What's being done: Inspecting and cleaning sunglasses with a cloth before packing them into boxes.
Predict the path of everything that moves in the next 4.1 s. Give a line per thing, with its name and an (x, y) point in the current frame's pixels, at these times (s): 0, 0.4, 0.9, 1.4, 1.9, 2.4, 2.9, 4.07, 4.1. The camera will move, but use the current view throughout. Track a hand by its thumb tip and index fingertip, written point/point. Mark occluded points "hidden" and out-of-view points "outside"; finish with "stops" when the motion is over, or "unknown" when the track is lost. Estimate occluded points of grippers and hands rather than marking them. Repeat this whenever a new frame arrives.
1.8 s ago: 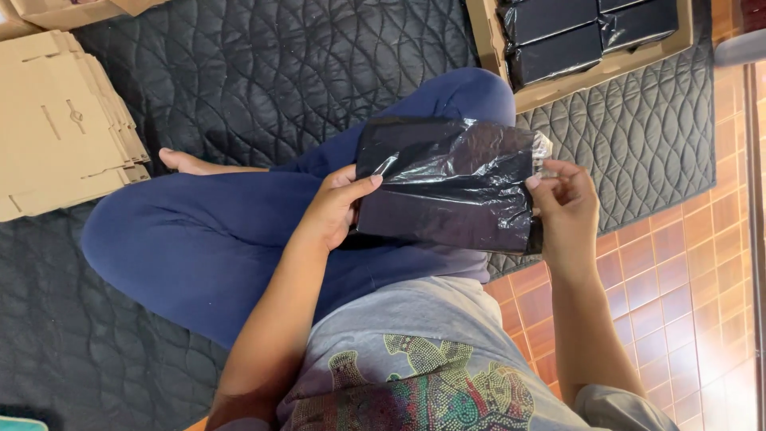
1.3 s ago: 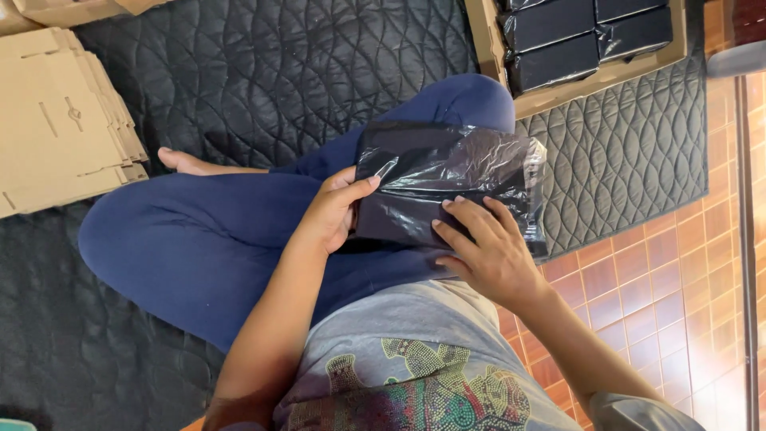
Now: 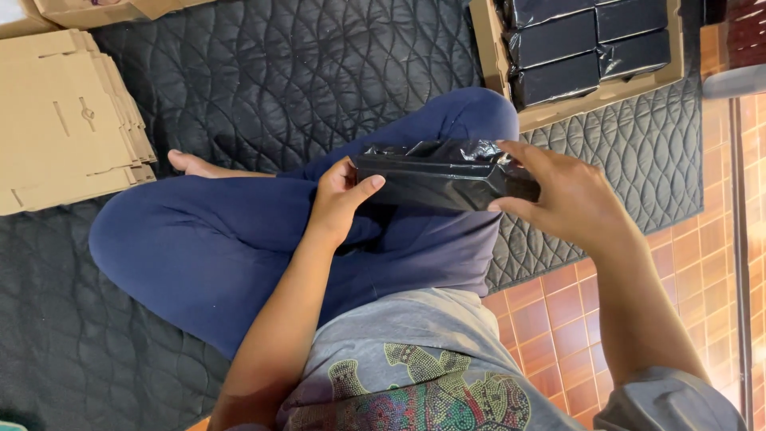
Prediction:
black plastic-wrapped box: (440, 175) (453, 171) (454, 168) (445, 154) (463, 158) (448, 153) (432, 151) (466, 162) (462, 172)
left hand: (380, 179)/(375, 169) (372, 163)/(368, 159) (373, 160)/(366, 157) (365, 162)/(352, 158) (375, 184)/(364, 177) (367, 176)/(362, 170) (384, 162)/(388, 164) (428, 193)/(402, 139) (429, 193)/(399, 131)
right hand: (495, 206)/(503, 145) (559, 160)/(566, 131) (606, 175)/(575, 165) (606, 171)/(574, 168) (533, 156)/(524, 148) (525, 145)/(489, 104) (449, 147)/(463, 104) (469, 166)/(463, 136) (464, 173)/(458, 139)

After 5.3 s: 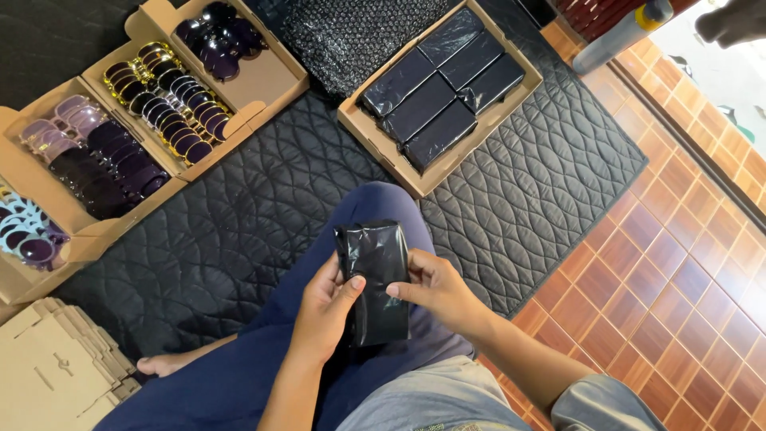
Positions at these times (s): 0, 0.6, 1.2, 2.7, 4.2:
black plastic-wrapped box: (376, 283) (454, 81) (452, 21) (450, 21) (452, 30)
left hand: (362, 276)/(364, 242) (361, 230)/(369, 218) (358, 205)/(367, 198) (348, 212)/(365, 206) (306, 251)/(304, 240)
right hand: (387, 289)/(384, 270) (463, 74)/(469, 82) (458, 19)/(464, 29) (431, 54)/(448, 34) (302, 200)/(309, 198)

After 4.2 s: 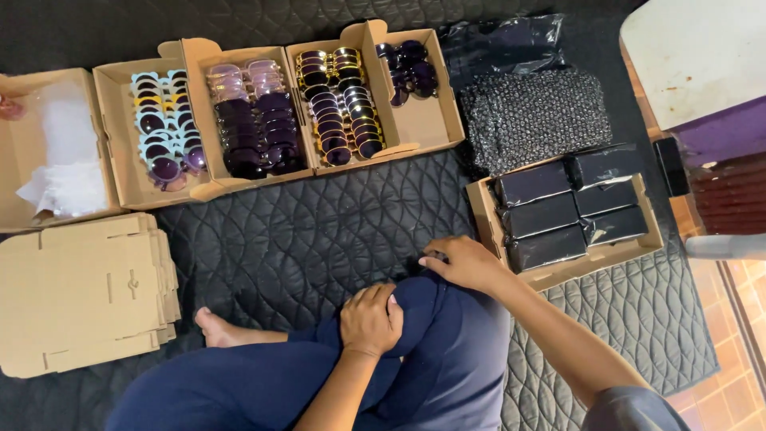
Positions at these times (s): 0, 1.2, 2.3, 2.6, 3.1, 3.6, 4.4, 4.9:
black oval sunglasses: (413, 86) (413, 109) (397, 263) (363, 309) (317, 255) (300, 174) (317, 174) (312, 175)
left hand: (395, 301)/(394, 288) (392, 302)/(390, 282) (362, 313)/(362, 290) (287, 335)/(306, 284) (233, 269)/(254, 252) (239, 187)/(252, 181) (256, 184)/(276, 181) (250, 185)/(267, 193)
right hand: (423, 258)/(423, 256) (428, 113)/(422, 101) (410, 262)/(431, 251) (380, 304)/(400, 293) (377, 271)/(399, 218) (340, 181)/(348, 138) (322, 190)/(360, 149) (334, 187)/(356, 157)

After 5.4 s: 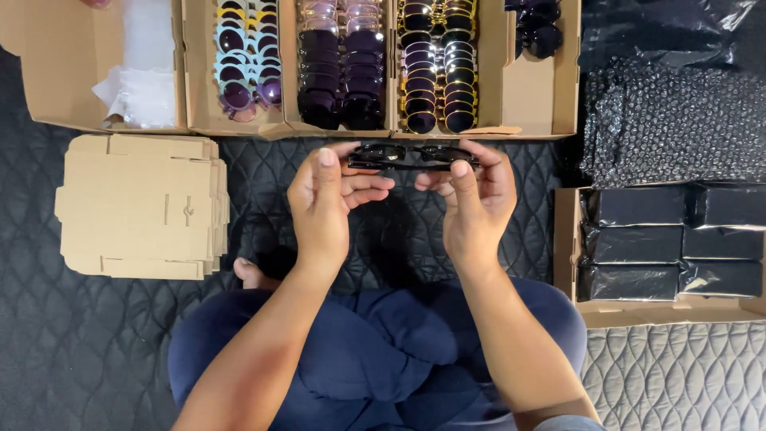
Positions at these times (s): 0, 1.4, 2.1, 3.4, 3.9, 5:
black oval sunglasses: (413, 157) (410, 161) (408, 170) (395, 162) (385, 178) (386, 182)
left hand: (324, 151)/(357, 148) (392, 180)/(357, 132) (397, 179)/(364, 146) (342, 155)/(332, 116) (342, 147)/(357, 128) (348, 147)/(361, 123)
right hand: (462, 166)/(466, 146) (420, 176)/(460, 140) (418, 182)/(464, 148) (451, 186)/(449, 146) (398, 223)/(404, 183) (421, 237)/(418, 211)

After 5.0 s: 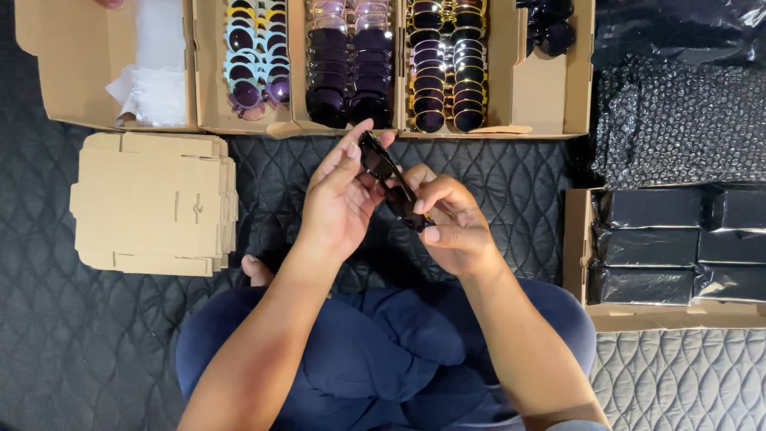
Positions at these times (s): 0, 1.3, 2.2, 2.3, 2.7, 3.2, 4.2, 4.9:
black oval sunglasses: (393, 182) (425, 172) (430, 185) (428, 189) (423, 197) (378, 163) (411, 162) (398, 160)
left hand: (355, 146)/(368, 122) (418, 198)/(403, 176) (420, 208)/(419, 198) (423, 206)/(418, 180) (423, 207)/(408, 158) (390, 169)/(340, 120) (375, 164)/(381, 147) (380, 172)/(360, 126)
right hand: (427, 238)/(424, 211) (458, 150)/(432, 143) (456, 153)/(433, 139) (452, 154)/(430, 134) (440, 161)/(422, 131) (408, 184)/(411, 148) (432, 164)/(440, 156) (476, 151)/(468, 144)

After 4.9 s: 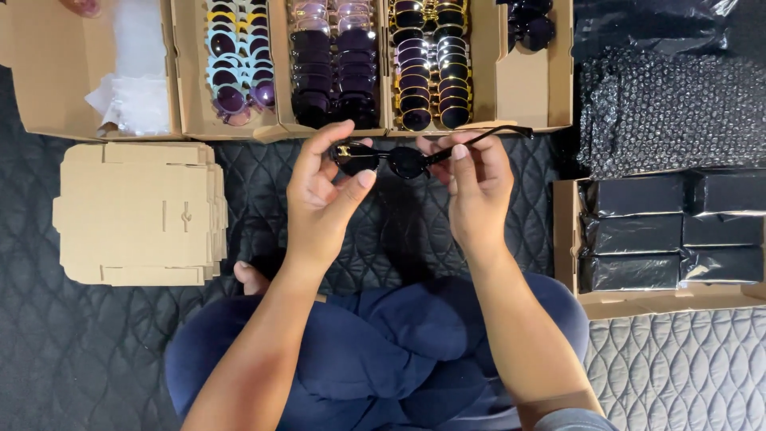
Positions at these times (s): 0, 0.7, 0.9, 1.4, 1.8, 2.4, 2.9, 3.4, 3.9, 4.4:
black oval sunglasses: (385, 158) (393, 198) (393, 197) (386, 192) (367, 174) (375, 169) (373, 170) (374, 177) (368, 171) (373, 167)
left hand: (368, 171)/(346, 126) (417, 198)/(413, 171) (405, 197)/(410, 172) (399, 194)/(404, 160) (386, 189)/(372, 133) (365, 168)/(366, 147) (360, 161)/(366, 154) (365, 168)/(369, 166) (370, 168)/(357, 146) (393, 187)/(346, 132)
right hand: (462, 146)/(454, 139) (412, 169)/(427, 143) (406, 175)/(418, 150) (458, 145)/(464, 136) (512, 143)/(487, 141) (462, 159)/(462, 145) (389, 200)/(402, 180) (470, 147)/(469, 142) (497, 127)/(465, 147) (399, 174)/(404, 161)

